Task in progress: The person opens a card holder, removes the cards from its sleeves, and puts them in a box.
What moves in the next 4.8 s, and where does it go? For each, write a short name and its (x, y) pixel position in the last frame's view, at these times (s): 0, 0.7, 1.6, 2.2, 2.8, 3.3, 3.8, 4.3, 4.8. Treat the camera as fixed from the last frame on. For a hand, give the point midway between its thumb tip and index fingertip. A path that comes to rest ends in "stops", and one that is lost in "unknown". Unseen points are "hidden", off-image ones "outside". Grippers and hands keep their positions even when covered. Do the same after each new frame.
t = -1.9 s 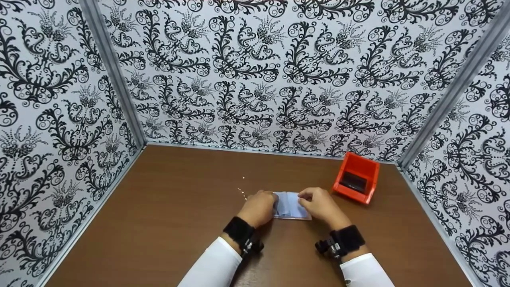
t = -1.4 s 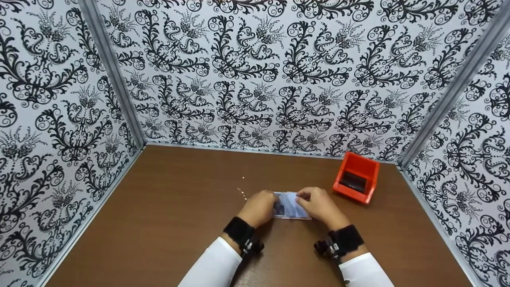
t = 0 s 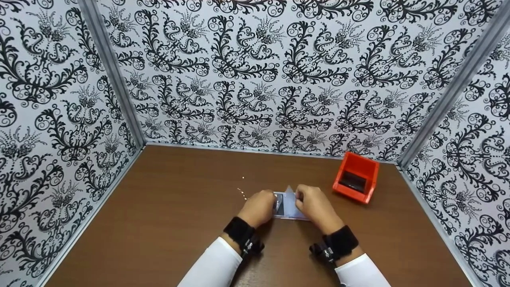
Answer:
dark card: (279, 205) (279, 204) (279, 204) (280, 203) (282, 203) (283, 203) (284, 203) (286, 203) (305, 190)
right hand: (299, 203) (305, 210) (292, 203) (293, 203) (292, 202) (290, 202) (291, 201) (291, 204) (315, 192)

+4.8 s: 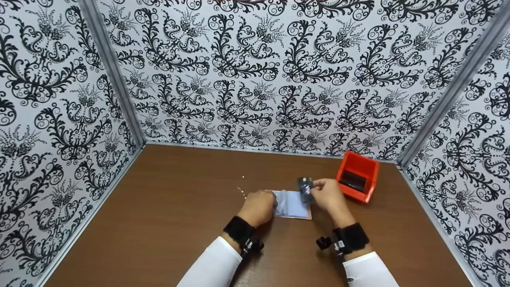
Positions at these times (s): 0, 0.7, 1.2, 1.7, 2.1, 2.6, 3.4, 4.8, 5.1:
dark card: (305, 190) (353, 175) (350, 181) (348, 183) (352, 180) stops
right hand: (315, 191) (364, 177) (358, 185) (351, 191) (348, 190) (341, 181) (297, 204) stops

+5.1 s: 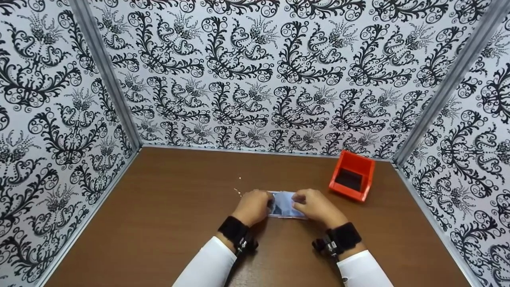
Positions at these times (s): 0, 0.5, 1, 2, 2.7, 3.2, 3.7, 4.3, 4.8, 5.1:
dark card: (276, 209) (275, 205) (276, 204) (275, 203) (276, 203) (276, 203) (279, 202) (281, 202) (292, 196) (302, 188)
right hand: (294, 206) (282, 205) (287, 203) (303, 196) (284, 202) (287, 203) (288, 201) (285, 202) (298, 198) (309, 190)

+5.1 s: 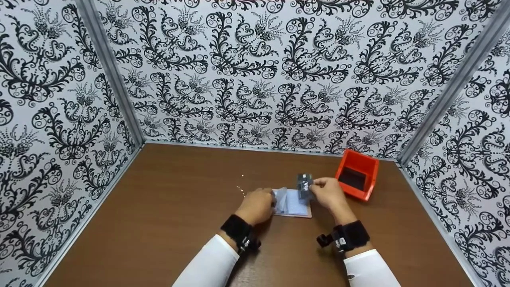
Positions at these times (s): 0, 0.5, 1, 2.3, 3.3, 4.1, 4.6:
dark card: (305, 187) (337, 171) (352, 176) stops
right hand: (312, 188) (347, 174) (364, 179) (353, 185) (302, 191) (294, 202) (294, 203)

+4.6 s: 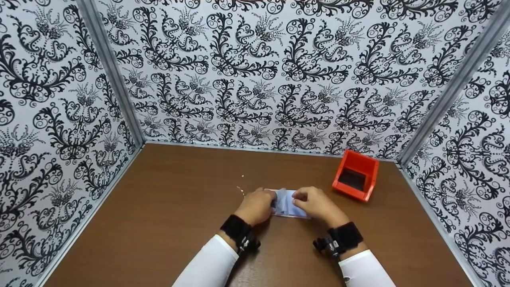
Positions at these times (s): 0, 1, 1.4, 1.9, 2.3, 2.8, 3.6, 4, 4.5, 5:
right hand: (294, 203) (285, 207) (293, 198) (303, 200) (304, 204) (304, 205) (289, 201) stops

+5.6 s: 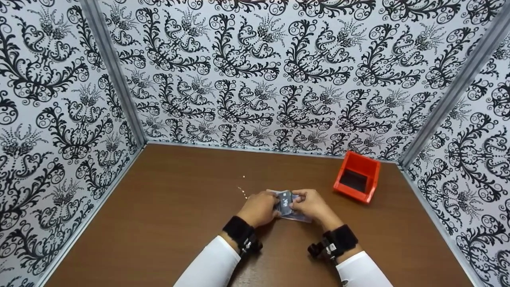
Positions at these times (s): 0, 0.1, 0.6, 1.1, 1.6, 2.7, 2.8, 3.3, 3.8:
dark card: (285, 203) (285, 203) (287, 202) (302, 192) (339, 172) (349, 183) stops
right hand: (293, 203) (293, 202) (291, 203) (309, 195) (347, 176) (357, 187) stops

